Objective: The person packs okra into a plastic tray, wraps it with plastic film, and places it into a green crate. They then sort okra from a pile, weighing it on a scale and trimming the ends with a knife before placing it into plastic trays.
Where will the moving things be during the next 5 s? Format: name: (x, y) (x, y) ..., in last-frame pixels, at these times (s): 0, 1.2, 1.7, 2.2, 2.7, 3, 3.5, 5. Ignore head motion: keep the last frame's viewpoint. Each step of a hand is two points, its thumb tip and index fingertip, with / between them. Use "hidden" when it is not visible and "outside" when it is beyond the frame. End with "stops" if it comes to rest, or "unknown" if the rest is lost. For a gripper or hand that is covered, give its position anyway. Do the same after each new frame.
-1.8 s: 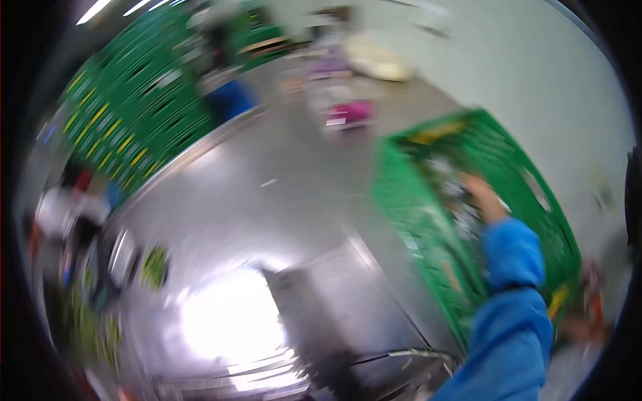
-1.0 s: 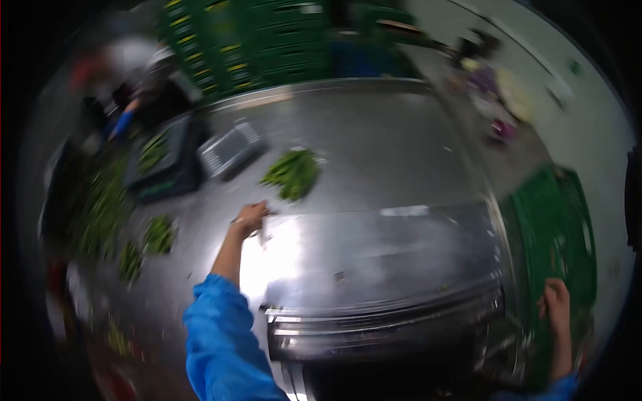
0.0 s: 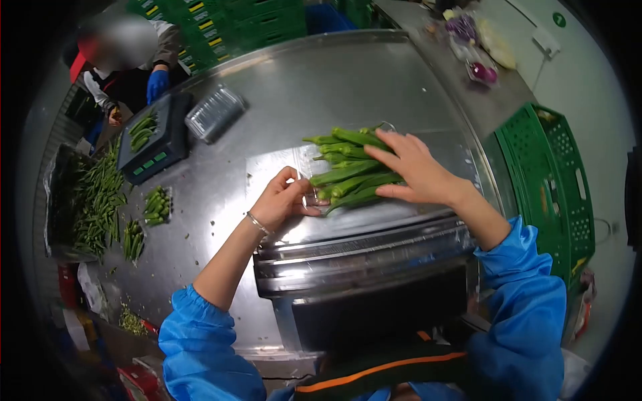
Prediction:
clear tray of okra: (353, 168) (376, 183) (376, 183) (376, 183) (376, 183) (379, 184) (399, 269) (472, 325)
clear plastic wrapping film: (366, 256) (397, 260) (418, 212) (377, 230) (367, 156) (377, 172) hidden hidden
left hand: (303, 177)/(300, 183) (330, 265)/(317, 271) (224, 182)/(247, 220) (273, 294)/(251, 311) (248, 140)/(277, 135) (333, 138)/(337, 140) (336, 250)/(344, 260) (486, 313)/(492, 300)
right hand: (380, 187)/(372, 142) (462, 237)/(471, 247) (535, 143)/(544, 152) (566, 220)/(560, 237) (527, 137)/(508, 120) (401, 128)/(392, 135) (471, 225)/(450, 243) (518, 305)/(513, 297)

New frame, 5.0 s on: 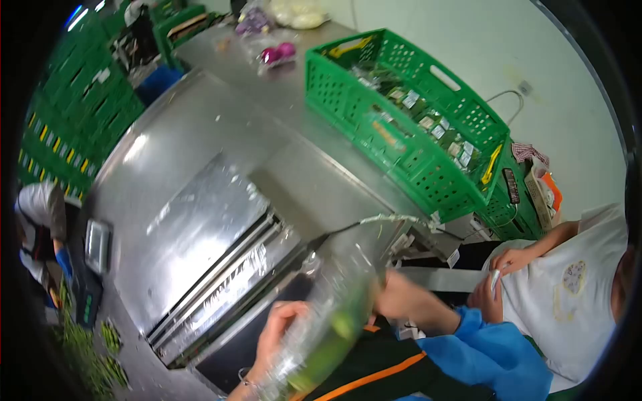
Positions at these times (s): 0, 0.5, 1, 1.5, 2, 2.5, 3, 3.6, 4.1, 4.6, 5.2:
clear tray of okra: (69, 290) (69, 290) (69, 290) (69, 290) (129, 320) (104, 311) (147, 267) (148, 255) (151, 254) (154, 254) (164, 249)

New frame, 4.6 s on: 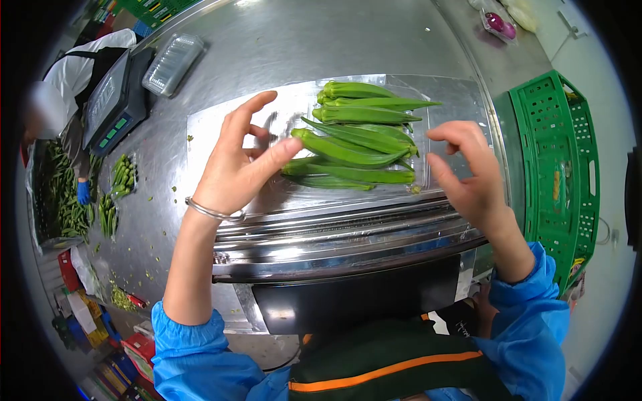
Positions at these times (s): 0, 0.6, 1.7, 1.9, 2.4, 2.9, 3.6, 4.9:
clear tray of okra: (356, 135) (374, 138) (357, 139) stops
left hand: (299, 144)/(278, 105) (336, 197)/(347, 156) (310, 187)/(301, 158) (317, 185)/(292, 142) (316, 193)/(298, 149) (307, 189)/(296, 151) (258, 264)/(241, 265) (276, 257)/(262, 262)
right hand: (436, 158)/(436, 133) (424, 159)/(425, 142) (418, 136)/(417, 124) (417, 141)/(418, 133) (417, 134)/(415, 127) (416, 126)/(420, 121) (469, 220)/(481, 219) (448, 232)/(466, 236)

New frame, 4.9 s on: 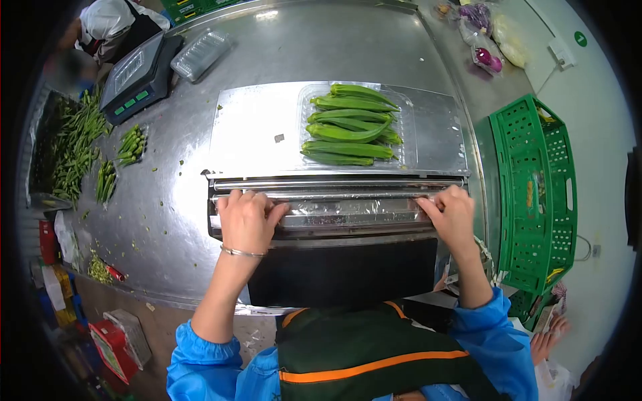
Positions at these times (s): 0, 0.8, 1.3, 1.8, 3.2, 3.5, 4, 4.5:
clear tray of okra: (351, 125) (349, 131) (357, 258) (349, 273) (349, 330) (358, 324) (362, 323) (375, 309)
clear plastic wrapping film: (351, 209) (354, 119) hidden hidden hidden hidden hidden hidden
left hand: (279, 207)/(265, 211) (302, 69)/(312, 78) (276, 248)/(293, 253) (278, 277)/(279, 277) (306, 324)/(314, 322) (276, 334)/(316, 309) (290, 326)/(310, 302) (311, 316)/(333, 292)
right hand: (424, 204)/(441, 210) (397, 75)/(382, 86) (446, 228)/(421, 232) (414, 269)/(410, 265) (381, 337)/(378, 322) (412, 316)/(401, 303) (426, 313)/(409, 301) (442, 280)/(430, 274)

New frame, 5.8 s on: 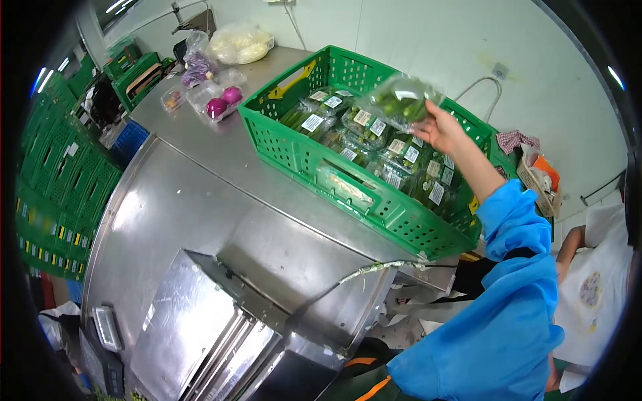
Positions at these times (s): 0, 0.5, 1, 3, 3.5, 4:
clear tray of okra: hidden hidden hidden (149, 395) (136, 387) (114, 370)

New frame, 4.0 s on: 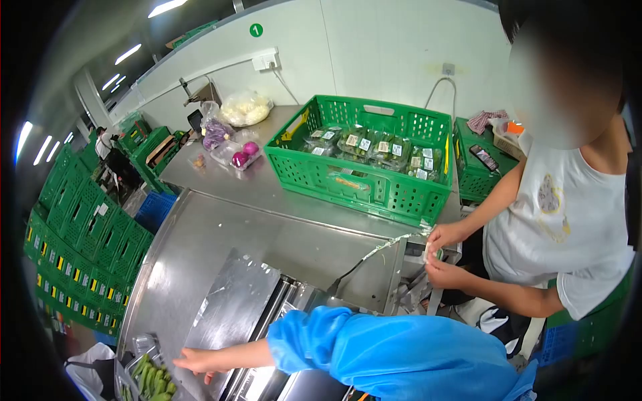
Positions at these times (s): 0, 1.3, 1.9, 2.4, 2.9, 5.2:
clear tray of okra: (152, 379) (225, 330) (227, 331) (225, 329) (225, 329) (290, 135)
clear plastic wrapping film: hidden hidden hidden (256, 366) (183, 324) hidden
left hand: outside/(154, 399) (219, 360)/(208, 354) (227, 364)/(216, 360) (237, 397)/outside (150, 339)/(155, 330) (249, 325)/(245, 320)
right hand: (178, 363)/(180, 357) (245, 341)/(232, 336) (223, 330)/(215, 323) (281, 316)/(288, 309) (175, 260)/(171, 266) (325, 100)/(322, 118)

